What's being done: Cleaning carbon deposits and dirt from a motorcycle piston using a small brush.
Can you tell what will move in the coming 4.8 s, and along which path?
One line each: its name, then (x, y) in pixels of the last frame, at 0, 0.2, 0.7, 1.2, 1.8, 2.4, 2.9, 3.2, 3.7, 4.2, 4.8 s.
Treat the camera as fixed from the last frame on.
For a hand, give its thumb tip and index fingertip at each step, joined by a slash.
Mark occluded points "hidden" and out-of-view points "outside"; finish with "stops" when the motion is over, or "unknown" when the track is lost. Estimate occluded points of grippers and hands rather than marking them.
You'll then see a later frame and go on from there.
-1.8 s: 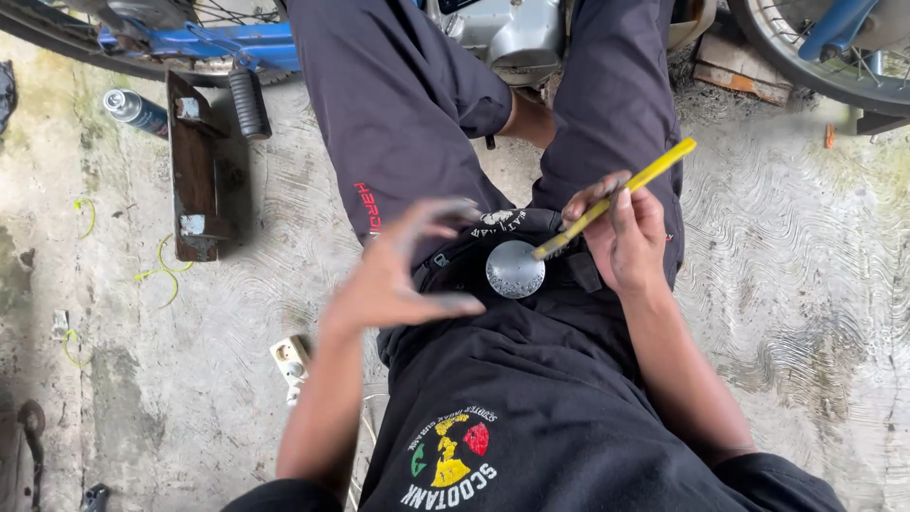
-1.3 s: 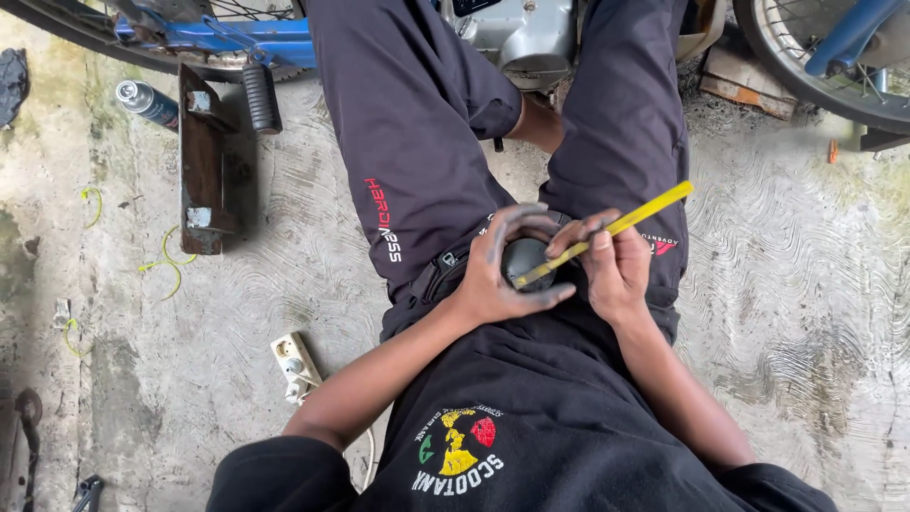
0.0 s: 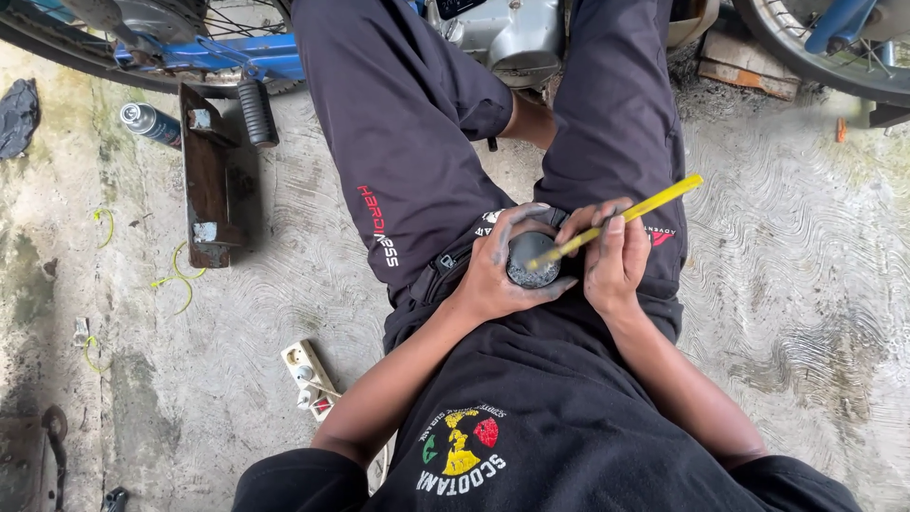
left hand: (572, 287)/(545, 210) (571, 284)/(543, 210) (568, 282)/(550, 230) stops

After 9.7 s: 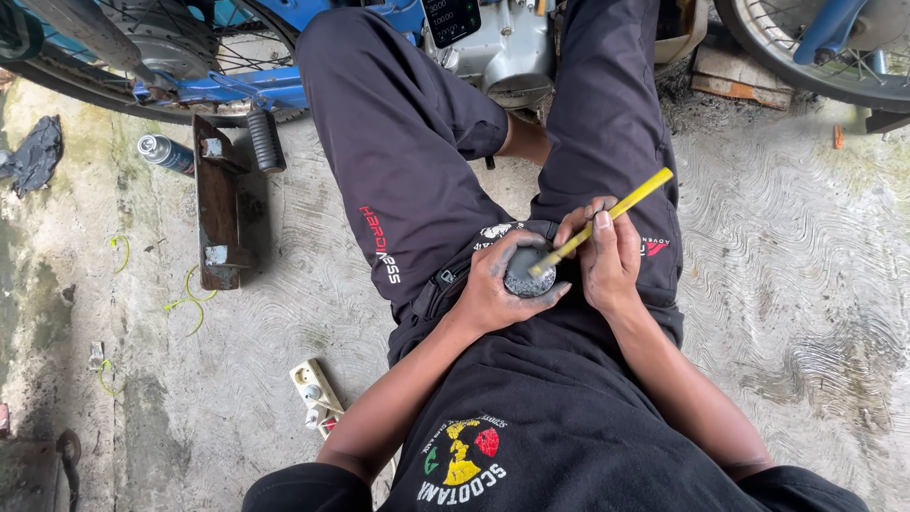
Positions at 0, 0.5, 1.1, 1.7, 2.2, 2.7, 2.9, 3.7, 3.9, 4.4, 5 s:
thin yellow brush: (600, 223) (598, 235) (600, 235) (598, 235) (594, 239) (595, 237) (595, 238) (604, 224) (602, 231) (595, 237) (588, 244)
right hand: (603, 215)/(588, 217) (597, 221)/(584, 222) (597, 223)/(584, 224) (592, 227)/(576, 232) (577, 240)/(568, 241) (576, 242)/(572, 241) (576, 244)/(575, 246) (591, 224)/(590, 218) (587, 234)/(586, 232) (576, 244)/(578, 247) (564, 256)/(568, 256)

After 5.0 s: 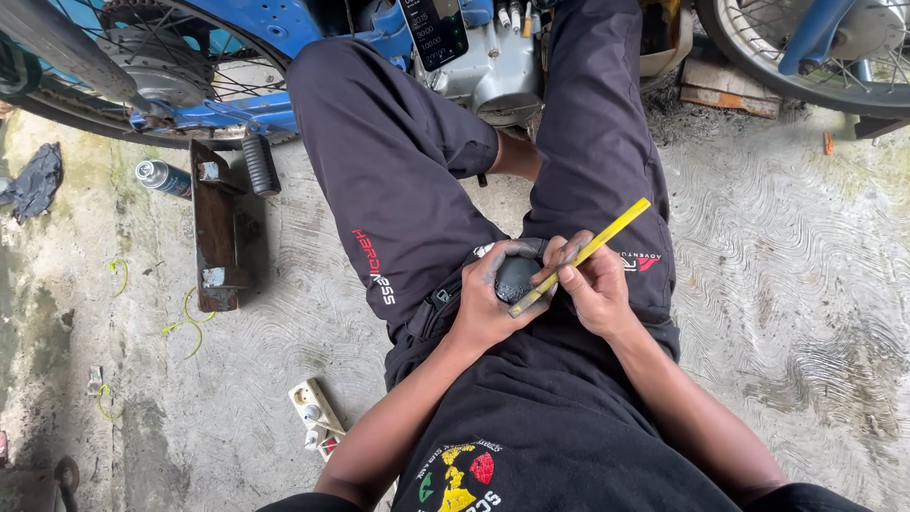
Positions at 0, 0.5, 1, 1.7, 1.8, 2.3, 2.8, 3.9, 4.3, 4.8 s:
thin yellow brush: (580, 257) (594, 244) (585, 250) (587, 245) (587, 246) (587, 243) stops
left hand: (553, 297)/(535, 254) (556, 293)/(535, 255) (551, 291)/(534, 249) (553, 286)/(534, 250) (552, 285)/(535, 249) (553, 281)/(535, 245) (554, 284)/(538, 248) (556, 280)/(534, 249) stops
right hand: (557, 270)/(561, 270) (587, 244)/(584, 242) (565, 256)/(569, 257) (568, 248)/(571, 251) (562, 254)/(568, 256) (567, 250)/(571, 253) (568, 247)/(570, 250) (577, 236)/(578, 240) (563, 249)/(567, 252) (574, 235)/(573, 242)

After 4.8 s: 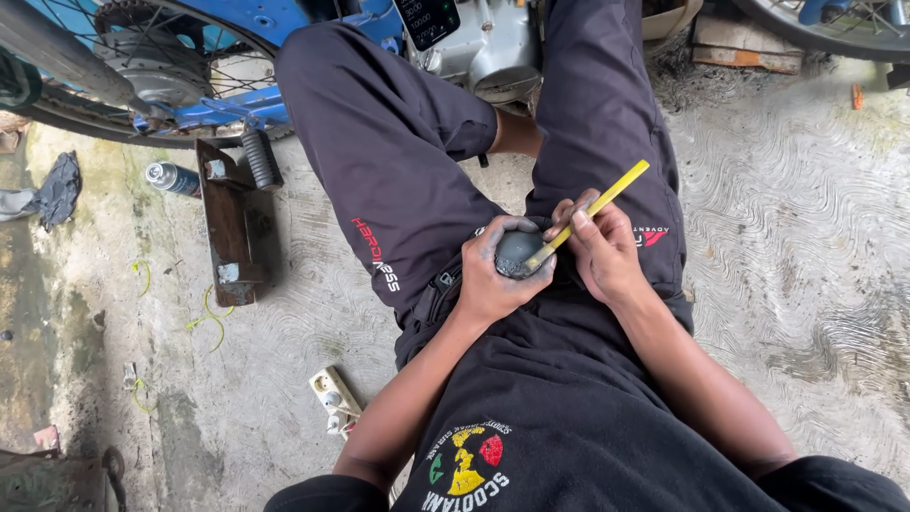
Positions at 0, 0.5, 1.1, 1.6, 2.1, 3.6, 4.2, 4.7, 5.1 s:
thin yellow brush: (587, 215) (573, 236) (586, 223) (587, 213) (586, 218) (584, 220) (583, 222) (578, 222) (583, 215)
right hand: (573, 213)/(574, 221) (563, 230)/(562, 236) (565, 231)/(571, 235) (568, 224)/(571, 227) (567, 224)/(569, 227) (564, 228)/(567, 229) (557, 233)/(564, 237) (552, 234)/(559, 236) (559, 226)/(563, 231)

